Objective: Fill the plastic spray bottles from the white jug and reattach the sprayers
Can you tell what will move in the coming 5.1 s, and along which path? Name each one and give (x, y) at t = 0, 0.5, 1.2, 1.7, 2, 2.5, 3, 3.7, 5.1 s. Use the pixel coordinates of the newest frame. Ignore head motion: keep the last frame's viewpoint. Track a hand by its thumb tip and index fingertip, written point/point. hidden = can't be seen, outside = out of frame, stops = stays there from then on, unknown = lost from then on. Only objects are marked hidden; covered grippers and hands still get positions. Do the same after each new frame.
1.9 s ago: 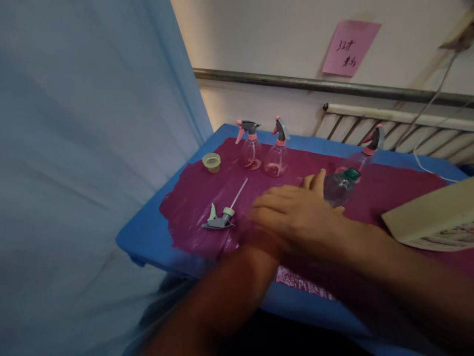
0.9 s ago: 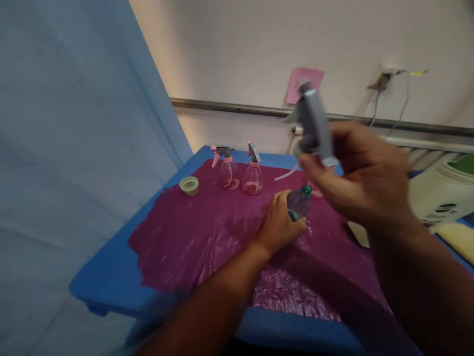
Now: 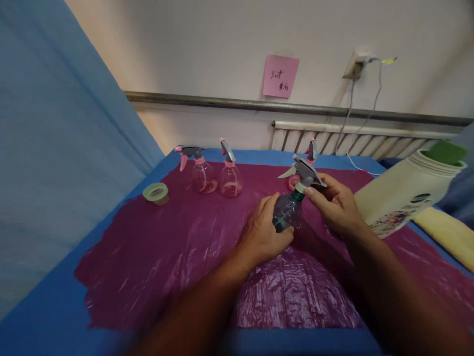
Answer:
teal translucent spray bottle: (286, 211) (290, 213) (291, 214) (290, 214) (288, 218) stops
grey and pale green sprayer head: (306, 173) (313, 175) (309, 180) (305, 181) (306, 186) (304, 185) stops
left hand: (287, 229)/(281, 194) (290, 230)/(285, 196) (292, 231)/(286, 197) (290, 231)/(289, 193) (288, 234)/(297, 195) (287, 233)/(295, 194) (290, 234)/(289, 189) (289, 235)/(296, 194) (287, 235)/(295, 193)
right hand: (303, 189)/(302, 183) (312, 191)/(307, 182) (307, 195)/(302, 186) (301, 196)/(300, 190) (298, 200)/(303, 196) (308, 194)/(308, 190) (306, 197)/(309, 191) (292, 199)/(301, 190) (305, 197)/(305, 185)

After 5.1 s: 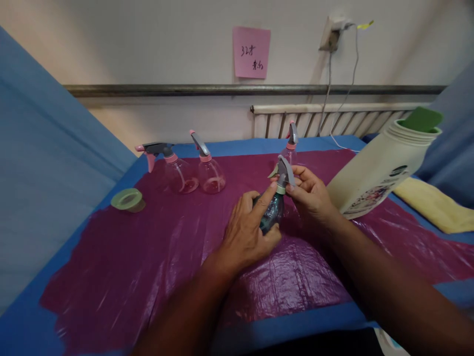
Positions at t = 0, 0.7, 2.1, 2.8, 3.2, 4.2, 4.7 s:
teal translucent spray bottle: (272, 212) (271, 210) (240, 173) stops
grey and pale green sprayer head: (284, 172) (283, 171) (241, 138) (234, 142) stops
pink translucent spray bottle: (290, 157) (290, 157) (290, 157) (279, 171) (282, 169) (273, 219) (271, 219)
grey and pink sprayer head: (293, 133) (293, 133) (293, 133) (298, 133) (293, 137) (283, 184) (278, 187)
left hand: (273, 226)/(275, 183) (273, 225)/(274, 182) (275, 216)/(274, 219) (268, 219)/(276, 211) (269, 219)/(275, 215) (277, 232)/(273, 195) (275, 230)/(274, 204)
right hand: (284, 187)/(285, 173) (284, 190)/(285, 164) (240, 152)/(244, 144) (286, 139)/(298, 119) (284, 150)/(290, 145) (272, 204)/(275, 191) (270, 206)/(280, 189)

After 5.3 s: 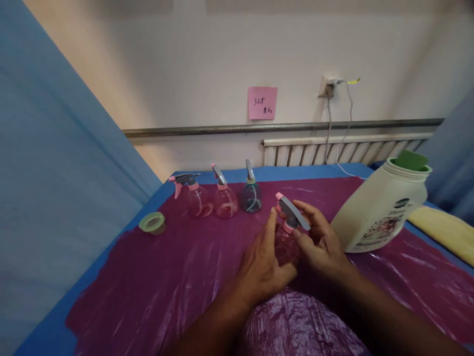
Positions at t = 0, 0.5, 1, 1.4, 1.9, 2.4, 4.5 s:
grey and pink sprayer head: (292, 215) (291, 211) (293, 211) (293, 211) (295, 209) (333, 183) (162, 295)
right hand: (290, 230)/(293, 203) (293, 229)/(296, 200) (290, 231)/(294, 204) (291, 231)/(295, 203) (290, 230)/(291, 210) (322, 207)/(326, 196) (329, 232)/(327, 222)

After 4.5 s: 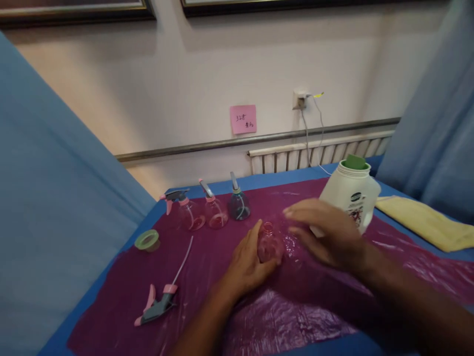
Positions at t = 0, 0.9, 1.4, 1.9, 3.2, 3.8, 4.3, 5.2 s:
pink translucent spray bottle: (270, 244) (268, 241) (270, 240) (269, 241) (252, 234) (247, 222) (249, 218) (251, 215)
white jug with green spout: (350, 198) (329, 205) (331, 201) (335, 203) (329, 208) (325, 210) stops
left hand: (276, 260)/(263, 222) (283, 253)/(262, 222) (283, 253)/(265, 223) (280, 251)/(260, 225) (263, 245)/(245, 210) (249, 242)/(242, 208) (246, 234)/(248, 203) (239, 229)/(251, 201)
right hand: (292, 230)/(286, 222) (357, 196)/(355, 180) (363, 191)/(358, 187) (372, 191)/(365, 182) (338, 191)/(337, 192) (334, 193)/(333, 193) stops

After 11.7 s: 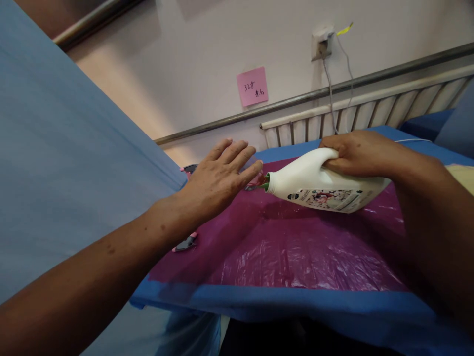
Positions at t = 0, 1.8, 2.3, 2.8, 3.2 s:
pink translucent spray bottle: (252, 182) (255, 201) (260, 206) (263, 205) (265, 203)
white jug with green spout: (324, 181) (356, 177) (334, 196) stops
left hand: (238, 178)/(261, 168) (260, 213)/(251, 190) (266, 219)/(255, 194) stops
right hand: (325, 161)/(327, 161) (387, 162)/(379, 153) unknown

